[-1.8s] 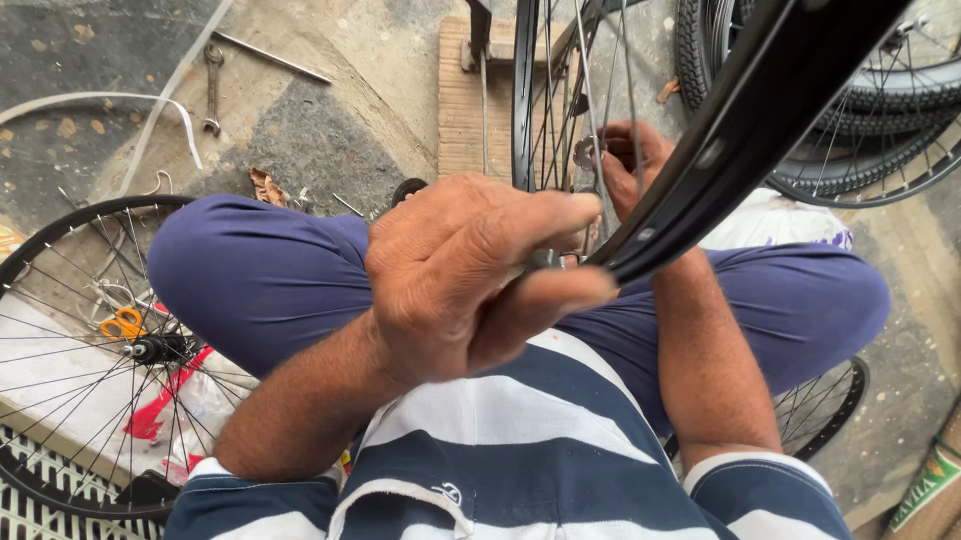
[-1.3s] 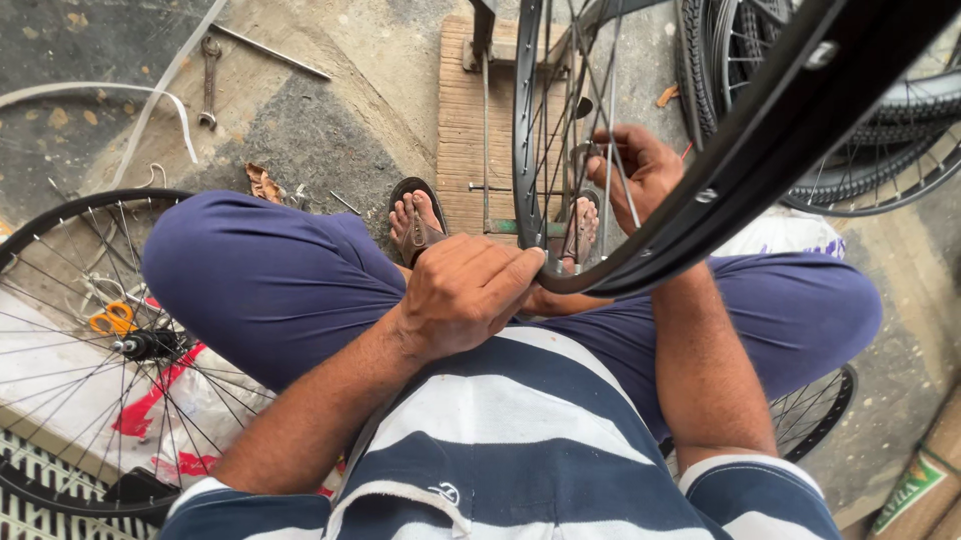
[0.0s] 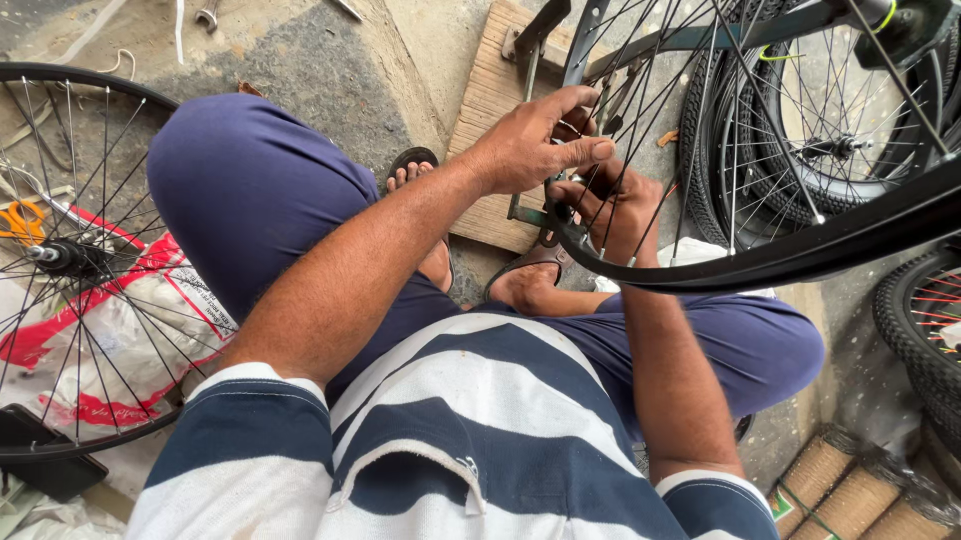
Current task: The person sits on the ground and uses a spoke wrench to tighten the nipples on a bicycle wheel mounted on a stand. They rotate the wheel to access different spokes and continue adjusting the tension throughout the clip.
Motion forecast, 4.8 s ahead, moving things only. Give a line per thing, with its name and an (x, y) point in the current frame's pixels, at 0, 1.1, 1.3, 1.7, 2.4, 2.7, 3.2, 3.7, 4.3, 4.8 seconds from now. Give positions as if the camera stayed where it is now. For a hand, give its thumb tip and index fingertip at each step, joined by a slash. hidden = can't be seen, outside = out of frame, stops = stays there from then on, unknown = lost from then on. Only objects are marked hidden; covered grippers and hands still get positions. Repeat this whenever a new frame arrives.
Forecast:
black spoked bicycle wheel without tire: (766, 120) (763, 120) (764, 131) (763, 141) (705, 154) (733, 159) (731, 171) (730, 177) (731, 178) (804, 177)
small round metal spoke wrench: (568, 180) (579, 187) (576, 191) (571, 200) (563, 215) (553, 196) (615, 183) (614, 181) (612, 181) (617, 174)
left hand: (606, 151)/(593, 95) (587, 198)/(578, 175) (589, 185)/(576, 157) (598, 227)/(585, 205) (566, 229)/(572, 203) (593, 183)/(590, 164) (561, 275)/(570, 258) (550, 272)/(558, 246) (550, 274)/(559, 250) (775, 102)/(784, 48)
right hand: (557, 187)/(573, 183) (589, 205)/(605, 194) (564, 246)/(584, 229) (590, 266)/(600, 252) (583, 242)/(587, 218) (548, 210)/(548, 180) (601, 193)/(618, 170) (602, 189)/(620, 167) (600, 190)/(616, 169) (604, 186)/(619, 160)

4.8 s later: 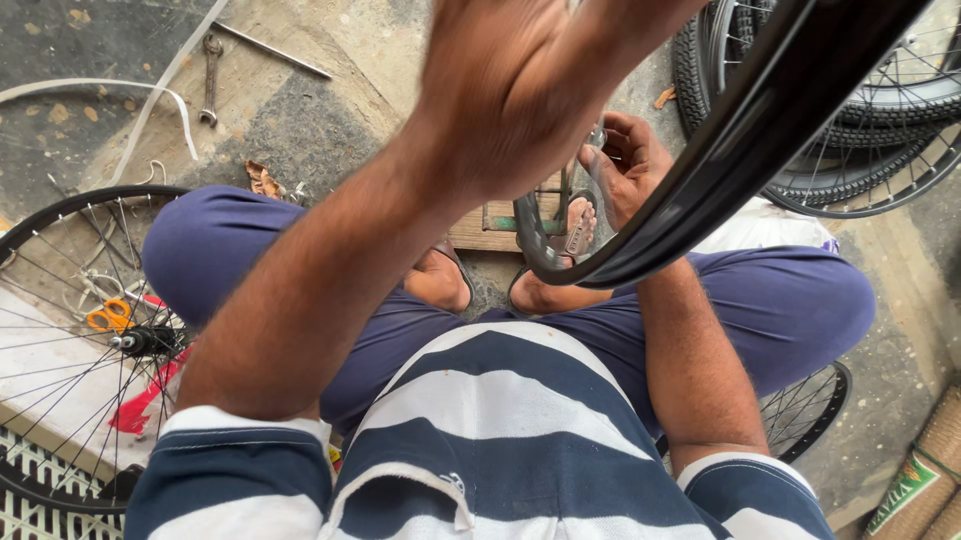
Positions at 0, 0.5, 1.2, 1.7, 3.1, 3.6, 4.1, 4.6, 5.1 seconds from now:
black spoked bicycle wheel without tire: (698, 112) (702, 105) (696, 119) (693, 120) (705, 101) (702, 60) (713, 59) (714, 50) (711, 68)
small round metal spoke wrench: (596, 137) (597, 133) (595, 137) (594, 137) (557, 171) (550, 177) (539, 179) (544, 159) (529, 154)
left hand: (632, 41)/outside (491, 159)/(490, 150) (480, 175)/(468, 178) (474, 204)/(472, 190) (519, 141)/(523, 132) (545, 122)/(540, 111) (547, 115)/(545, 108) (538, 109)/(532, 61) (536, 103)/(540, 97)
right hand: (584, 153)/(597, 122) (587, 144)/(603, 115) (585, 151)/(597, 121) (582, 146)/(596, 118) (557, 189)/(558, 155) (555, 200)/(558, 161) (544, 197)/(546, 166) (549, 160)/(548, 133) (525, 159)/(538, 149)

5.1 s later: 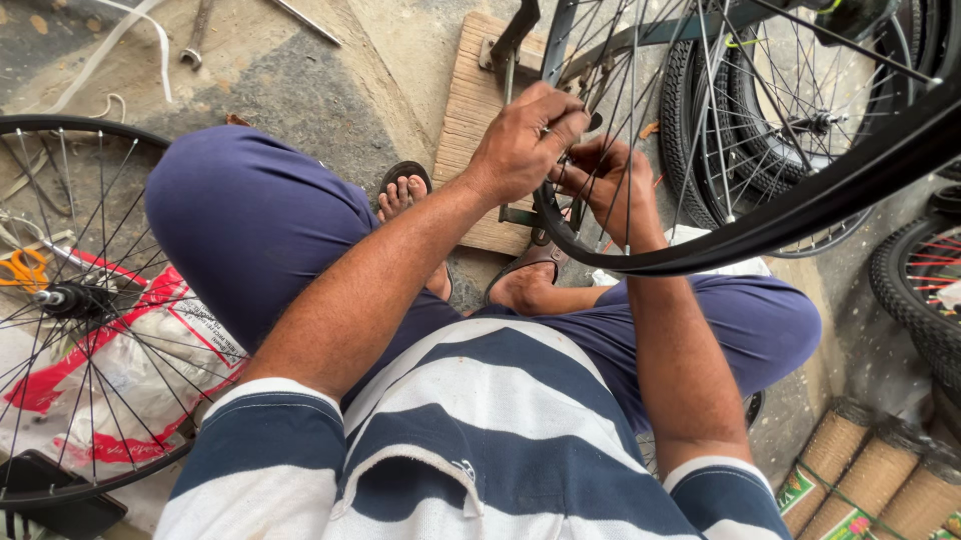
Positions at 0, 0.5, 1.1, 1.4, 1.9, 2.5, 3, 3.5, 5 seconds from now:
black spoked bicycle wheel without tire: (743, 112) (742, 119) (720, 135) (676, 143) (669, 150) (684, 152) (693, 146) (712, 149) (712, 163)
small round metal spoke wrench: (560, 165) (567, 173) (553, 168) (567, 170) (557, 175) (557, 175) (550, 186) (573, 218) (614, 179)
left hand: (581, 119)/(581, 114) (581, 129)/(585, 126) (582, 141)/(577, 90) (571, 135)/(570, 85) (574, 136)/(572, 84) (574, 141)/(572, 90) (579, 134)/(575, 97) (596, 147)/(577, 124) (539, 262)/(548, 234)
right hand: (558, 169)/(568, 162) (543, 184)/(575, 171) (562, 161)/(565, 144) (563, 186)/(563, 165) (556, 188)/(564, 168) (543, 192)/(570, 155) (531, 196)/(555, 196) (569, 232)/(560, 212) (616, 177)/(618, 163)

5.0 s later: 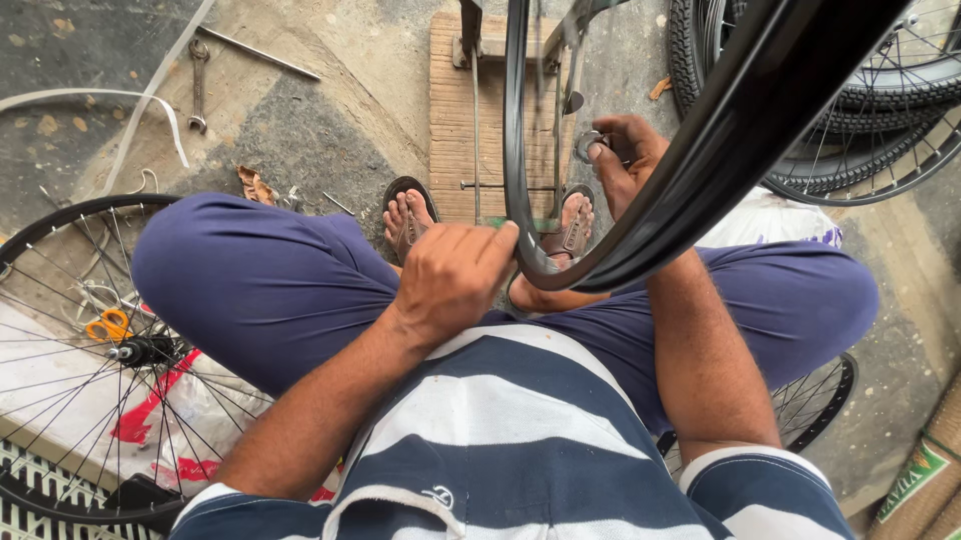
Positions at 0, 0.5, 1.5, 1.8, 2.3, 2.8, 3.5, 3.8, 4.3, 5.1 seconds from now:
black spoked bicycle wheel without tire: (676, 112) (672, 111) (708, 51) (734, 28) (734, 24) (716, 41) (704, 44) (728, 46) (736, 42) (727, 39)
small round metal spoke wrench: (593, 145) (583, 151) (546, 159) (554, 166) (580, 197) (564, 190) (568, 204) (565, 185) (570, 164) (563, 164)
left hand: (505, 252)/(507, 223) (518, 263)/(518, 234) (538, 123)/(544, 112) (563, 127)/(562, 116) (575, 148)/(549, 121) (563, 209)/(573, 191) (559, 221)/(589, 175) (574, 211)/(569, 152) (565, 126)/(566, 117) (563, 183)/(554, 151)
right hand: (593, 143)/(595, 128) (588, 149)/(591, 135) (555, 166)/(551, 140) (562, 163)/(549, 150) (573, 193)/(580, 182) (565, 247)/(574, 236) (586, 256)/(593, 237) (582, 199)/(574, 169) (573, 182)/(576, 138) (566, 179)/(577, 144)

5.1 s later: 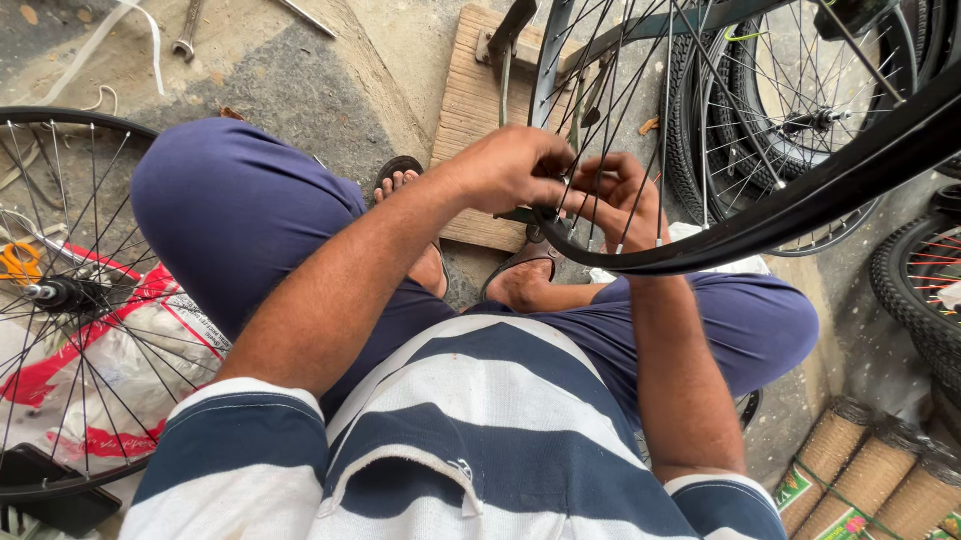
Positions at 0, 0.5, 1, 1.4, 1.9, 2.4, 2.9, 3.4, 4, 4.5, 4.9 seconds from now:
black spoked bicycle wheel without tire: (736, 112) (732, 131) (703, 142) (686, 151) (684, 155) (748, 149) (703, 159) (724, 156) (736, 157) (712, 155) (702, 158)
small round metal spoke wrench: (571, 187) (561, 184) (568, 172) (562, 180) (550, 187) (584, 165) (601, 169) (598, 164) (558, 192) (545, 187) (546, 185)
left hand: (571, 204)/(564, 174) (571, 198)/(559, 154) (588, 149)/(567, 83) (599, 162)/(578, 97) (597, 166)/(575, 99) (641, 253)/(630, 198) (540, 272)/(544, 241) (560, 291)/(566, 260) (567, 295)/(560, 243) (577, 165)/(559, 114) (576, 165)/(560, 111)
right hand: (573, 201)/(585, 173) (568, 193)/(569, 175) (579, 174)/(575, 156) (560, 186)/(566, 170) (530, 184)/(546, 178) (589, 172)/(590, 151) (610, 167)/(611, 147) (601, 166)/(603, 147) (564, 191)/(560, 168) (549, 183)/(548, 157) (530, 182)/(544, 172)

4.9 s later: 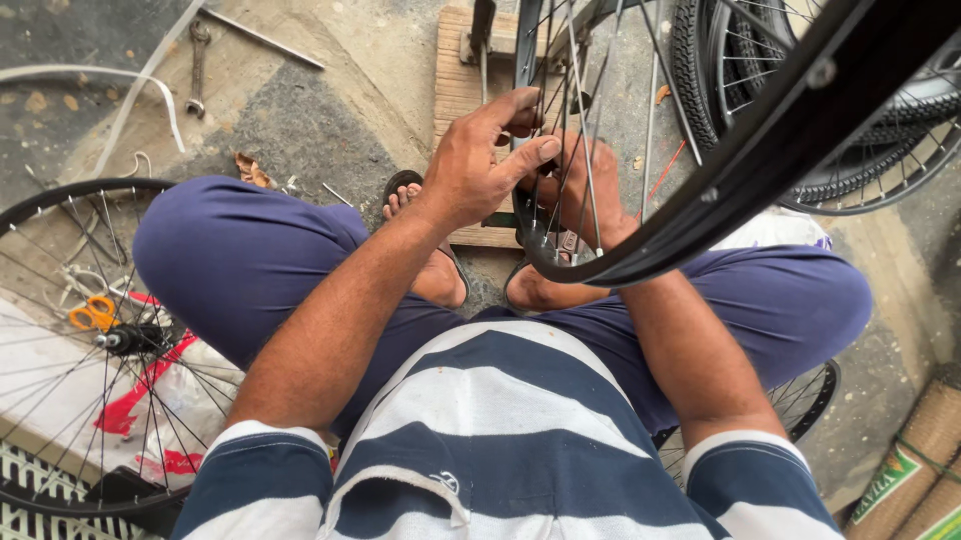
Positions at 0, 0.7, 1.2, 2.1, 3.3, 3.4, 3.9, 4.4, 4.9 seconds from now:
black spoked bicycle wheel without tire: (698, 112) (715, 89) (732, 34) (736, 34) (752, 49) (749, 48) (749, 54) (691, 90) (645, 94)
small round metal spoke wrench: (542, 170) (556, 165) (562, 169) (555, 187) (555, 191) (559, 186) (564, 182) (542, 172) (544, 171)
left hand: (555, 147)/(535, 92) (536, 121)/(544, 104) (574, 171)/(568, 145) (573, 130)/(567, 126) (559, 163)/(563, 146) (563, 155)/(566, 144) (575, 189)/(558, 163) (564, 132)/(550, 90) (565, 137)/(554, 87)
right hand: (525, 170)/(538, 156) (559, 176)/(558, 152) (578, 183)/(575, 162) (570, 184)/(576, 163) (566, 187)/(563, 165) (565, 188)/(565, 162) (577, 194)/(590, 165) (555, 178)/(549, 155) (541, 183)/(540, 152)

